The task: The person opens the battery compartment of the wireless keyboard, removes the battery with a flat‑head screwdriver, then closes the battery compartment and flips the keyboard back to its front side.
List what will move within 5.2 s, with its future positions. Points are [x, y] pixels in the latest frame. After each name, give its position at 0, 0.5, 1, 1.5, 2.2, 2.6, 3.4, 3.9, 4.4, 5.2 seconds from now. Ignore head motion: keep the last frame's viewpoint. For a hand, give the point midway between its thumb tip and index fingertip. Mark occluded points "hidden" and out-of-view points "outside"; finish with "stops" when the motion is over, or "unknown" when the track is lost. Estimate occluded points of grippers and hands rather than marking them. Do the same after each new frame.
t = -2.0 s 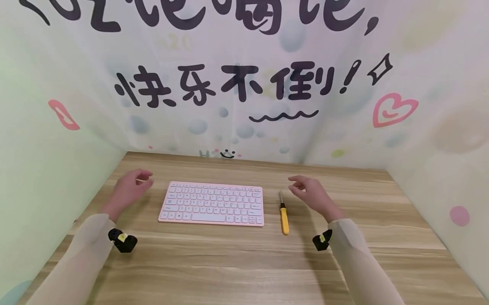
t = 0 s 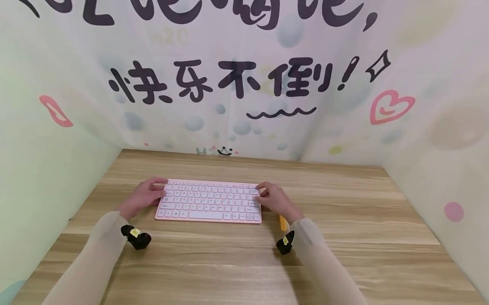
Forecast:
pink wireless keyboard: [209, 201] [210, 200] [210, 200] [212, 198] [211, 194] [210, 192] [209, 187] [215, 183] [217, 179] [208, 174]
left hand: [167, 186] [167, 187] [166, 186] [166, 184] [163, 178] [163, 176] [160, 165] [167, 160] [171, 152] [166, 145]
right hand: [254, 193] [254, 194] [254, 193] [257, 192] [257, 191] [257, 190] [256, 189] [259, 187] [260, 186] [240, 190]

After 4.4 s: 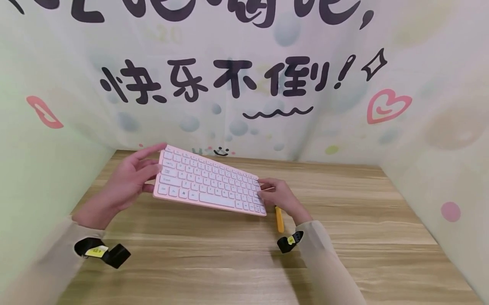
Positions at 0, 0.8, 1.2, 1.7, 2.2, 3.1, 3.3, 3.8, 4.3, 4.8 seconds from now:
pink wireless keyboard: [212, 180] [203, 176] [198, 175] [195, 175] [196, 173] [199, 157] [199, 155] [201, 151] [210, 148] [215, 152]
left hand: [165, 154] [159, 146] [157, 145] [155, 145] [160, 142] [169, 130] [170, 128] [181, 126] [190, 119] [203, 114]
right hand: [256, 187] [236, 192] [223, 200] [209, 204] [208, 201] [216, 180] [217, 177] [219, 175] [222, 172] [225, 172]

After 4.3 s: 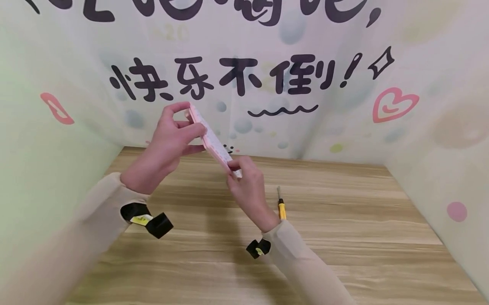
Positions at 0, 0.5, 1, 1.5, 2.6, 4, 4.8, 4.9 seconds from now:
pink wireless keyboard: [215, 145] [220, 149] [226, 157] [230, 157] [235, 143] [233, 141] [240, 150] [240, 151]
small pink battery cover: hidden hidden hidden hidden [227, 98] [223, 95] [239, 109] [239, 110]
left hand: [197, 116] [209, 111] [214, 110] [223, 127] [207, 172] [209, 185] [203, 185] [201, 186]
right hand: [227, 169] [230, 168] [235, 166] [238, 166] [247, 156] [246, 149] [258, 141] [259, 141]

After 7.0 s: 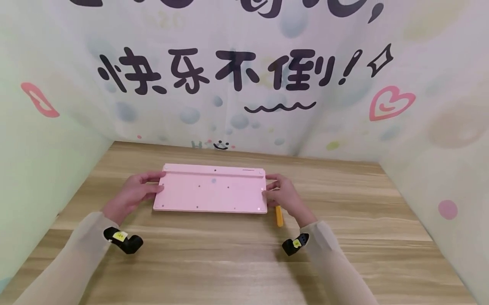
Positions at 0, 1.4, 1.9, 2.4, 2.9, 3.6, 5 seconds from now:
pink wireless keyboard: [212, 188] [208, 199] stops
small pink battery cover: [251, 171] [245, 183] stops
left hand: [167, 181] [164, 192] [164, 192] [165, 188] [185, 174] [224, 179] [242, 186]
right hand: [262, 185] [255, 199] stops

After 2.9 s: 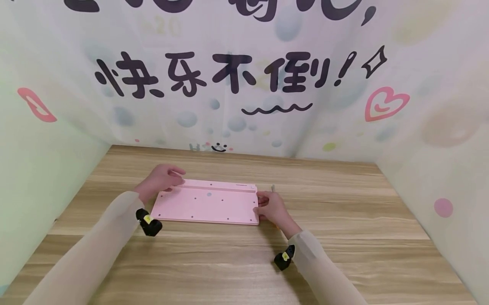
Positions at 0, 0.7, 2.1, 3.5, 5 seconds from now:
left hand: [184, 177] [222, 180] [240, 188] stops

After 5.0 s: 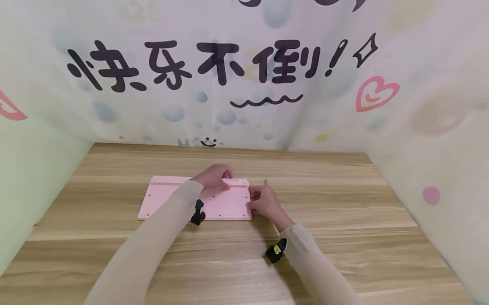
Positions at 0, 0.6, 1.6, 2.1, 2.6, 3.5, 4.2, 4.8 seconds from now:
small pink battery cover: [235, 181] [234, 181] [224, 172] stops
left hand: [230, 183] [228, 179] [219, 169] [218, 171] [218, 171] [220, 170] [215, 175] [211, 180]

